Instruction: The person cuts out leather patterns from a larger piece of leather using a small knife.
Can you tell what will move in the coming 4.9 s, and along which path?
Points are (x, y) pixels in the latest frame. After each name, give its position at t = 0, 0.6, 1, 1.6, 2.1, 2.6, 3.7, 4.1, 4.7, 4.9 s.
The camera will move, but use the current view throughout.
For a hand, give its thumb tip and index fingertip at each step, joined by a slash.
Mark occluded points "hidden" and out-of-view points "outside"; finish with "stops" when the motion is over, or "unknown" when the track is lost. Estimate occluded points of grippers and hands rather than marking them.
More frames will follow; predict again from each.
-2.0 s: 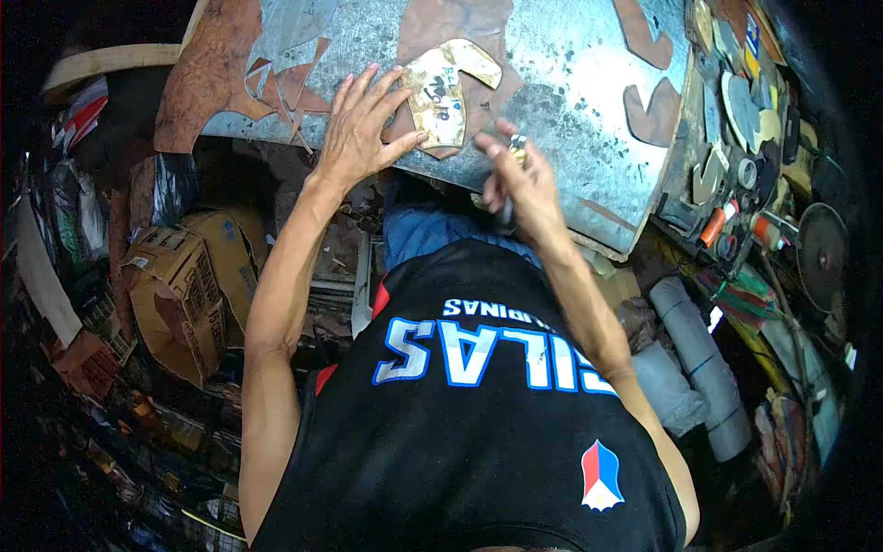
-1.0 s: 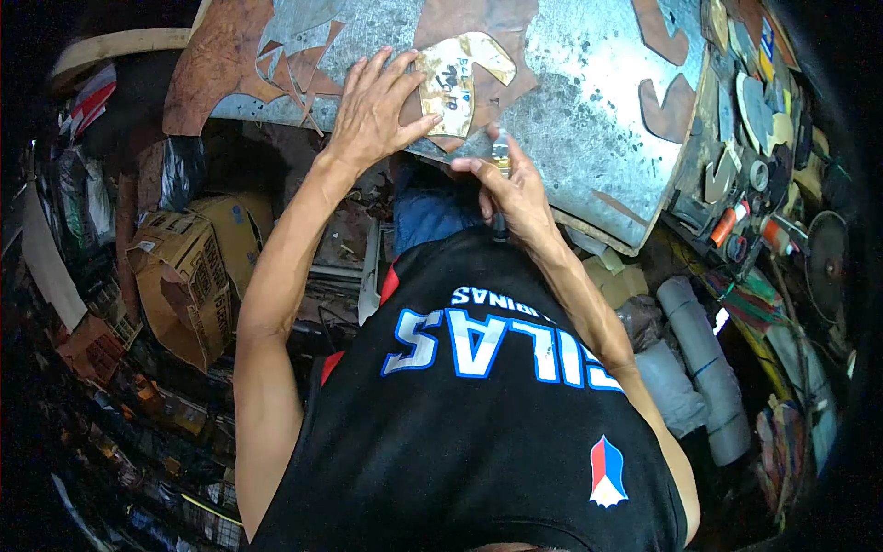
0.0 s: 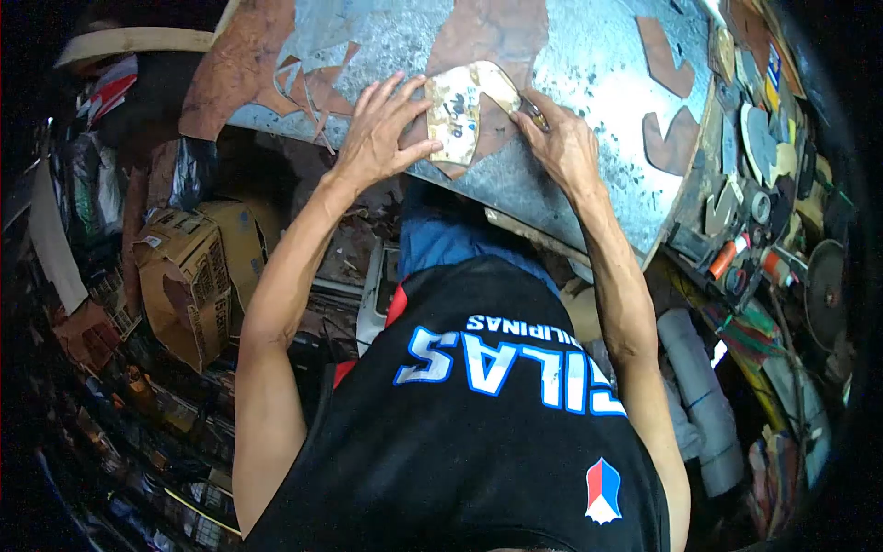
small knife with dark handle: (534, 115) (532, 111) (580, 130) (430, 106) (427, 108) (433, 144) (426, 176) (442, 196) (443, 172) (446, 170)
left hand: (435, 144)/(430, 98) (437, 148)/(431, 102) (439, 147)/(443, 121) (514, 124)/(501, 121) (507, 136)/(499, 132) (453, 138)/(455, 124) (421, 135)/(437, 140) (430, 143)/(442, 127) (428, 146)/(443, 118) (430, 140)/(446, 116)
right hand: (520, 115)/(527, 92) (521, 116)/(528, 94) (563, 133)/(580, 118) (433, 133)/(431, 92) (426, 115)/(428, 93) (438, 162)/(441, 141) (422, 187)/(427, 169) (454, 213)/(439, 191) (461, 177)/(446, 164) (466, 175)/(450, 163)

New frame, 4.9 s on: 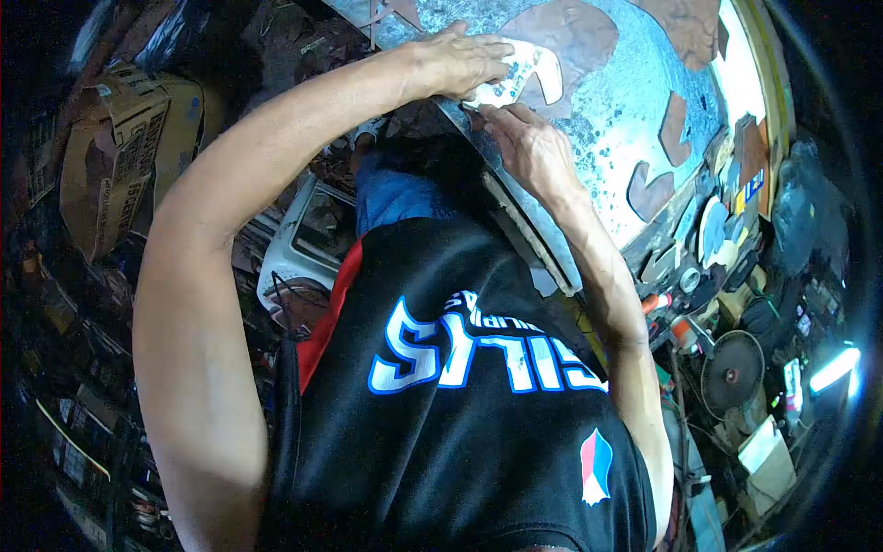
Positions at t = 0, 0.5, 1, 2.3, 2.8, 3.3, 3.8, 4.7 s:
small knife with dark handle: (480, 117) (507, 136) (514, 140) (531, 39) (524, 42) (531, 41) (562, 50) (579, 71)
left hand: (468, 87)/(495, 75) (470, 90)/(487, 94) (472, 104)/(490, 96) (495, 93)/(508, 75) (498, 88)/(512, 74) (494, 94)/(510, 74) (497, 93)/(512, 72) (509, 86)/(539, 77)
right hand: (497, 130)/(488, 113) (515, 148)/(508, 132) (521, 157)/(514, 139) (536, 45)/(526, 31) (535, 48)/(522, 36) (541, 45)/(535, 36) (569, 57)/(561, 44) (585, 76)/(579, 62)

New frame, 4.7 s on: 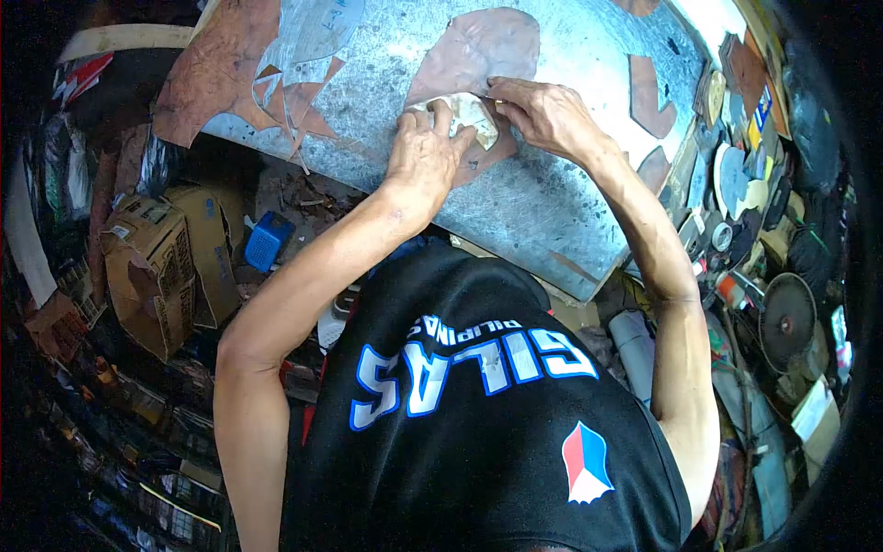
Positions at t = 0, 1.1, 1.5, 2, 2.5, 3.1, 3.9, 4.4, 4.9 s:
small knife with dark handle: (499, 102) (512, 147) (507, 154) (489, 169) (457, 200) (458, 154) (455, 180) (428, 229) (501, 169)
left hand: (436, 154)/(464, 125) (428, 157)/(467, 126) (444, 153)/(467, 130) (440, 169)/(470, 128) (437, 169)/(468, 121) (428, 162)/(439, 123) (430, 171)/(442, 125) (431, 173)/(442, 125) (439, 171)/(435, 124)
right hand: (507, 106)/(498, 91) (516, 157)/(515, 140) (510, 164)/(514, 148) (492, 172)/(504, 163) (458, 206)/(474, 198) (459, 161)/(470, 146) (456, 188)/(465, 175) (425, 236)/(437, 229) (509, 184)/(502, 162)

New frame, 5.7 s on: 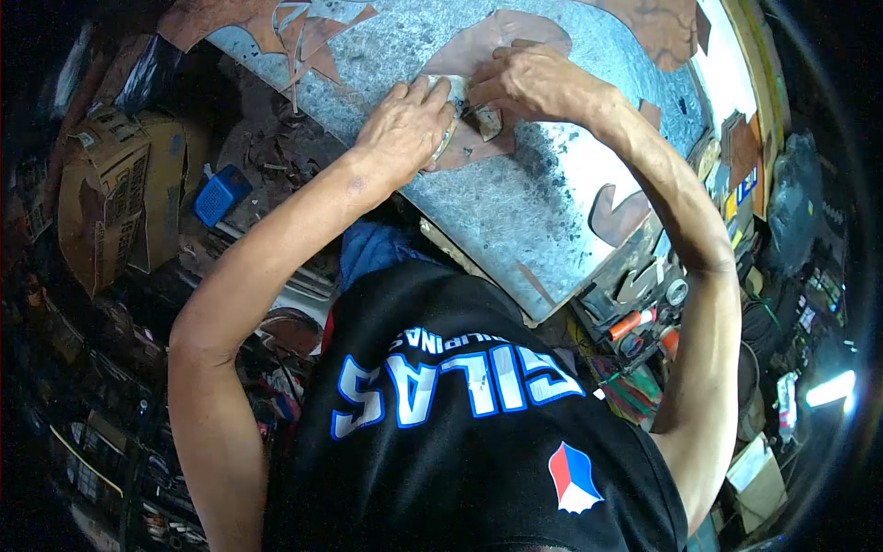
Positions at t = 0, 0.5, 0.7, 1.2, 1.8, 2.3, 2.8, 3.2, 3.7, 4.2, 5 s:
small knife with dark handle: (476, 105) (493, 109) (482, 123) (500, 163) (514, 167) (506, 144) (557, 269) (504, 226) (631, 267) (629, 250) (593, 285)
notched template with cream and gray sides: (455, 99) (455, 99) (455, 99) (455, 99) (463, 105) (430, 129) (505, 219) stops
notched brown leather cutout: hidden hidden hidden hidden (460, 109) (430, 132) (448, 82) (520, 131) (608, 208) (609, 211) (588, 222)
stack of notched brown leather cutouts: (618, 217) (618, 217) (618, 217) (618, 217) (618, 217) (618, 217) (618, 217) (618, 217) (618, 217) (618, 221) (596, 231)
left hand: (423, 160)/(447, 104) (428, 157)/(461, 116) (427, 157)/(461, 115) (427, 156)/(465, 112) (450, 147)/(441, 91) (430, 101)/(436, 89) (430, 48)/(443, 48) (485, 155)/(495, 155) (512, 205)/(508, 197) (592, 225)/(622, 205) (594, 219)/(600, 200)
right hand: (500, 98)/(479, 93) (505, 116)/(498, 101) (490, 138)/(496, 128) (506, 172)/(509, 165) (511, 175)/(521, 157) (482, 137)/(507, 129) (546, 251)/(548, 252) (519, 192)/(519, 184) (628, 251)/(630, 244) (622, 240)/(619, 240) (607, 268)/(597, 261)

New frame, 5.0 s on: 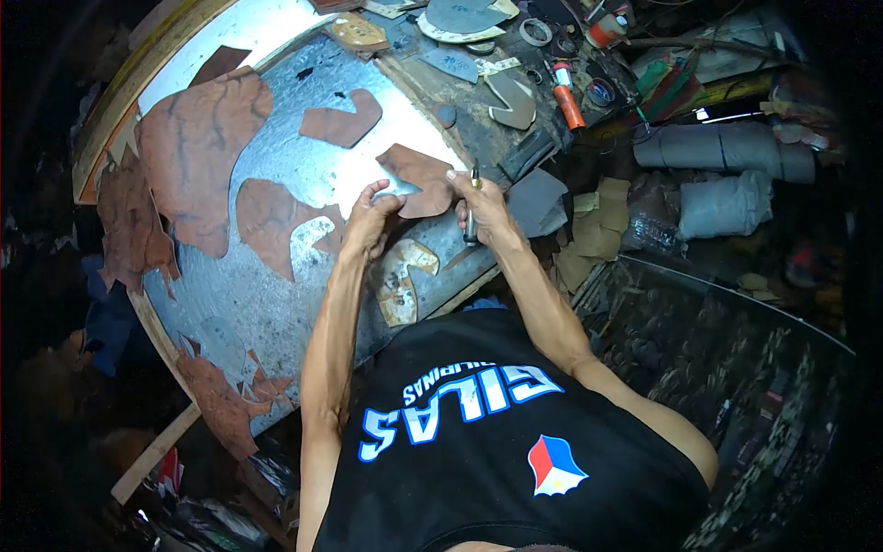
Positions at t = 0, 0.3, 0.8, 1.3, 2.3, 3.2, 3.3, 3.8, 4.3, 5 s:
small knife with dark handle: (473, 193) (468, 208) (440, 273) (432, 266) (479, 141) (461, 234) (458, 248) (442, 326) (457, 257) (335, 263)
notched template with cream and gray sides: (400, 275) (400, 275) (400, 275) (400, 275) (400, 275) (400, 275) (402, 294) (411, 311) (433, 273) (358, 287)
rounded brown leather scrap: (276, 221) (276, 221) (276, 221) (276, 221) (276, 221) (276, 221) (283, 216) (296, 236) (344, 314) (338, 320)
notched brown leather cutout: (421, 182) (411, 191) (390, 234) (389, 227) (432, 158) stops
stack of notched brown leather cutouts: (421, 185) (409, 198) (388, 242) (387, 231) (432, 158) stops
left hand: (400, 199)/(389, 182) (386, 216)/(376, 199) (321, 228)/(347, 215) (323, 226)/(340, 209) (306, 178)/(305, 164) (270, 200)/(238, 182) (265, 199)/(234, 184) (293, 208)/(270, 186) (359, 336)/(325, 315) (369, 357)/(336, 334)
right hand: (452, 181)/(450, 185) (444, 211)/(445, 191) (432, 266)/(433, 233) (424, 258)/(437, 219) (457, 149)/(455, 149) (408, 347)/(389, 305) (413, 348)/(393, 316) (427, 318)/(413, 303) (430, 261)/(426, 239) (330, 279)/(316, 258)

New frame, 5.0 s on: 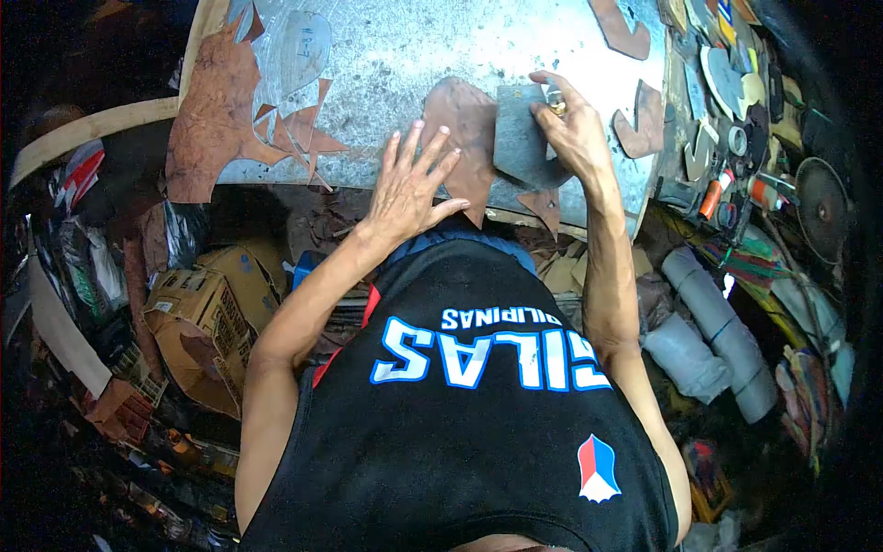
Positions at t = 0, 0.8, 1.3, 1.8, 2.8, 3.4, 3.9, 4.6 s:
small knife with dark handle: (556, 103) (532, 175) (536, 165) (596, 99) (478, 217) (611, 189) (524, 159) (561, 205)
notched template with cream and gray sides: (526, 138) (472, 144) (464, 140) (528, 47) stops
rounded brown leather scrap: (464, 141) (474, 146) (474, 146) (474, 146) (474, 146) (477, 153) (475, 166) (463, 153)
rounded gray metal template: (304, 50) (304, 50) (304, 50) (302, 58) (441, 186) (592, 150) stops
left hand: (461, 203)/(455, 151) (441, 156)/(434, 111) (437, 150)/(438, 103) (333, 47)/(311, 21) (426, 201)/(427, 177) (463, 123)/(467, 83) (501, 127)/(468, 84) (444, 119)/(450, 90)
right hand: (539, 108)/(537, 79) (524, 172)/(532, 142) (511, 161)/(521, 153) (586, 87)/(584, 82) (467, 219)/(469, 200) (602, 177)/(611, 174) (529, 166)/(531, 142) (555, 210)/(570, 192)

